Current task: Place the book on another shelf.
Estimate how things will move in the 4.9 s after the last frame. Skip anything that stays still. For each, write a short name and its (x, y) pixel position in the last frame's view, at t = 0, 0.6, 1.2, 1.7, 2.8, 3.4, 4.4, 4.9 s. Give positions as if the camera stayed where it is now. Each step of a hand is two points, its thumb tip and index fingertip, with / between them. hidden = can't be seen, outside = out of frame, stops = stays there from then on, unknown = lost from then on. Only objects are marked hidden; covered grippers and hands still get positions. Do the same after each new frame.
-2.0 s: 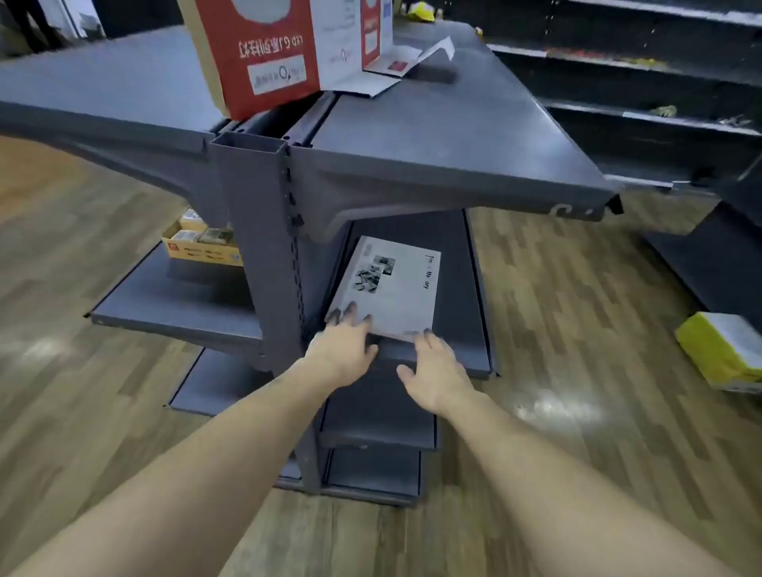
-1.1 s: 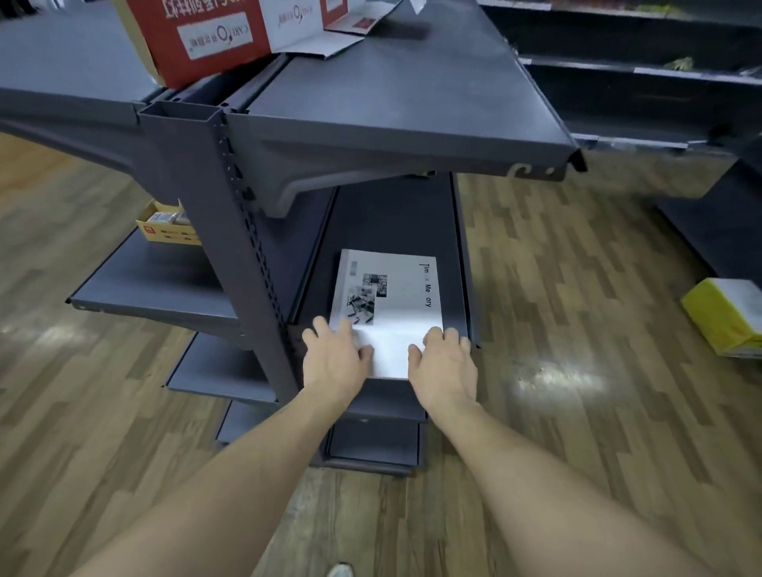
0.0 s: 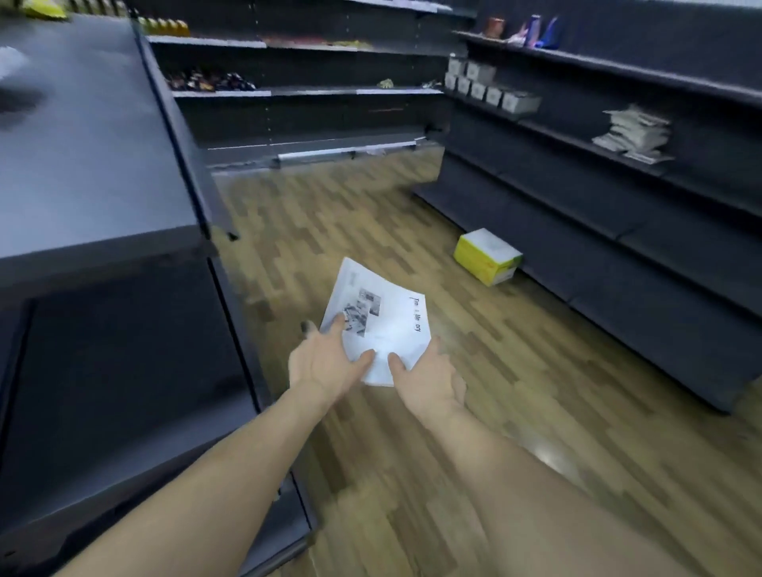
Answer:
white book with photo collage: (379, 321) (566, 256) (625, 199) (644, 172) (651, 116) (659, 101) (662, 108) (691, 131)
left hand: (371, 344)/(340, 309) (558, 279)/(528, 241) (610, 218)/(592, 196) (630, 187)/(614, 172) (642, 129)/(630, 121) (647, 112)/(636, 105) (651, 114)/(639, 111) (680, 137)/(667, 138)
right hand: (397, 351)/(434, 339) (574, 292)/(591, 304) (628, 225)/(647, 234) (647, 192)/(664, 196) (656, 132)/(667, 133) (662, 115)/(673, 116) (674, 120)/(680, 126) (702, 144)/(712, 150)

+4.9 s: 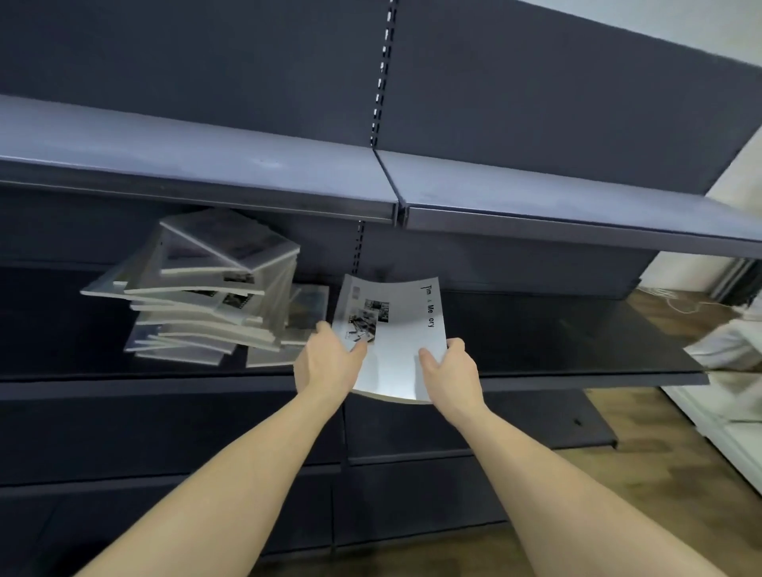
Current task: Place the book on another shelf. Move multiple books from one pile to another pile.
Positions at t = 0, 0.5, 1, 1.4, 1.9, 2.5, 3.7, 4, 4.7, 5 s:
white book with photo collage: (391, 335) (472, 361) (493, 360) (482, 339) (470, 323) (472, 323) (468, 330) stops
small book with purple landscape cover: (229, 238) (229, 238) (229, 238) (229, 238) (229, 238) (229, 238) (229, 238) (235, 242) (248, 250) (297, 259)
left hand: (360, 335)/(326, 335) (445, 359)/(416, 357) (471, 361)/(446, 356) (464, 352)/(442, 341) (456, 342)/(440, 332) (458, 348)/(439, 333) (288, 283)/(280, 267) (263, 269)/(250, 248) (228, 255)/(199, 255) (283, 271)/(270, 281)
right hand: (425, 347)/(445, 344) (507, 367)/(516, 370) (525, 362)/(533, 366) (506, 347)/(524, 337) (488, 344)/(502, 333) (491, 347)/(506, 334) (306, 285)/(318, 267) (275, 268)/(287, 247) (269, 258)/(292, 267) (324, 274)/(336, 274)

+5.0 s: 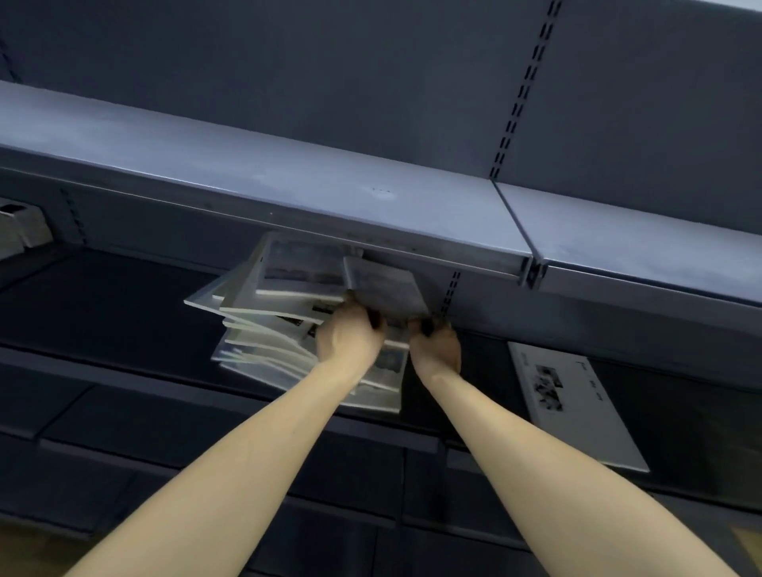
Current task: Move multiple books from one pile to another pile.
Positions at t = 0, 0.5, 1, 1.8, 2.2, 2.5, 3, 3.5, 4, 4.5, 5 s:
small book with purple landscape cover: (388, 293) (477, 338) (575, 374) (657, 425) (664, 423) (661, 422) (663, 416) stops
left hand: (373, 308)/(357, 316) (469, 349)/(451, 338) (588, 385)/(560, 371) (679, 443)/(648, 426) (686, 449)/(654, 427) (684, 449)/(653, 424) (635, 422)/(622, 408) (529, 380)/(513, 362) (414, 344)/(407, 325) (319, 312)/(294, 289) (310, 281)/(278, 282)
right hand: (416, 316)/(428, 316) (510, 362)/(523, 359) (623, 399)/(627, 399) (715, 455)/(725, 448) (720, 461)/(731, 451) (717, 462)/(725, 450) (673, 441)/(676, 419) (545, 385)/(543, 363) (423, 358)/(423, 336) (354, 318)/(353, 311) (338, 285)/(349, 279)

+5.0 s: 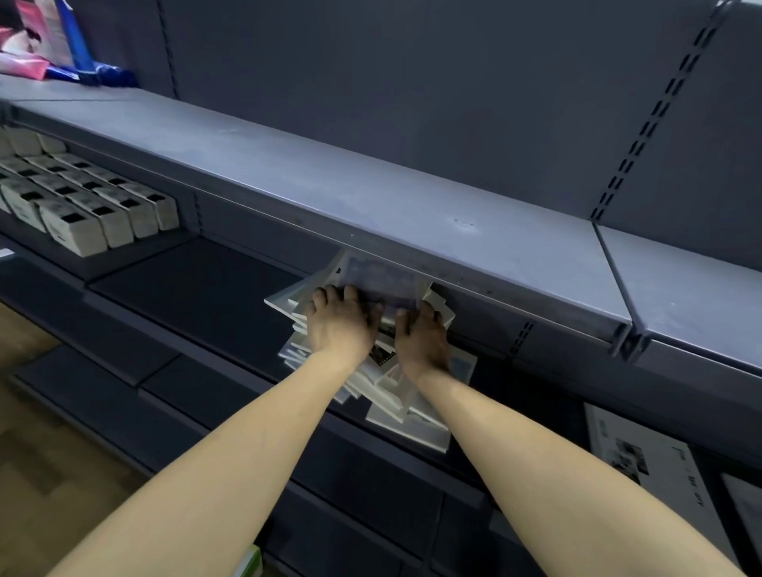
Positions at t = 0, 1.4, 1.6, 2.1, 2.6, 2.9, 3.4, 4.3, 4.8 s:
small book with purple landscape cover: (381, 285) (569, 425) (617, 454) (730, 528) outside outside outside stops
left hand: (376, 301)/(346, 296) (574, 442)/(543, 404) (634, 475)/(598, 438) outside/(723, 516) outside outside outside (582, 456)/(570, 426) (409, 400)/(397, 369)
right hand: (403, 309)/(416, 304) (618, 463)/(624, 462) (669, 497)/(676, 500) outside outside outside outside (610, 472)/(598, 471) (462, 420)/(456, 407)

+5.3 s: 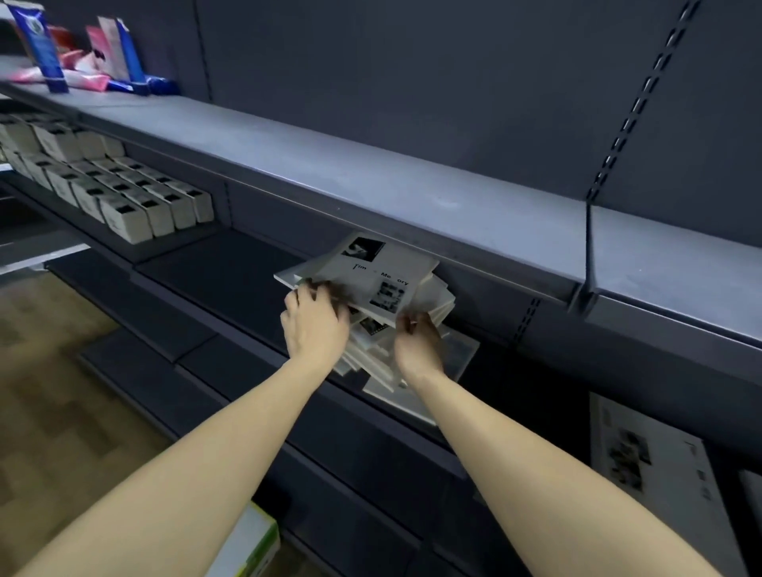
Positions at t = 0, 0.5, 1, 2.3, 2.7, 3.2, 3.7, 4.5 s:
white book with two dark photos: (371, 274) (376, 280) (413, 322) (635, 476) (643, 477) (641, 478) (662, 477) (662, 477)
left hand: (336, 303)/(324, 293) (354, 289)/(311, 278) (370, 323)/(347, 316) (622, 482)/(585, 460) (625, 498)/(586, 477) (621, 497)/(588, 471) (604, 470)/(577, 438) (421, 352)/(418, 345)
right hand: (402, 314)/(401, 317) (403, 296)/(411, 315) (451, 355)/(461, 366) (720, 540)/(735, 544) (714, 539)/(745, 538) (705, 536)/(738, 543) (678, 502)/(693, 493) (463, 369)/(471, 365)

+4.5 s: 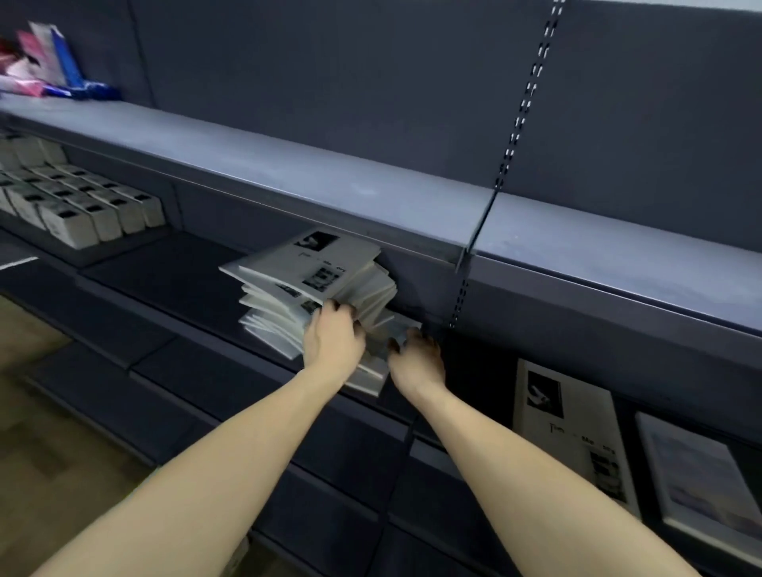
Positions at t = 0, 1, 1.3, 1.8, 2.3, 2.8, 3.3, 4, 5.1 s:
white book with two dark photos: (312, 261) (319, 262) (323, 268) (334, 286) (382, 324) (455, 358) (530, 409) (573, 430) (593, 436)
left hand: (350, 325)/(350, 320) (280, 264)/(256, 244) (289, 263)/(254, 256) (294, 294)/(270, 277) (343, 332)/(328, 315) (420, 363)/(401, 333) (496, 406)/(481, 382) (536, 441)/(520, 413) (519, 433)/(514, 408)
right hand: (391, 339)/(402, 337) (320, 273)/(346, 291) (334, 274)/(361, 291) (351, 300)/(385, 315) (411, 336)/(433, 347) (493, 373)/(505, 387) (571, 429)/(576, 442) (601, 467)/(631, 462) (566, 451)/(584, 429)

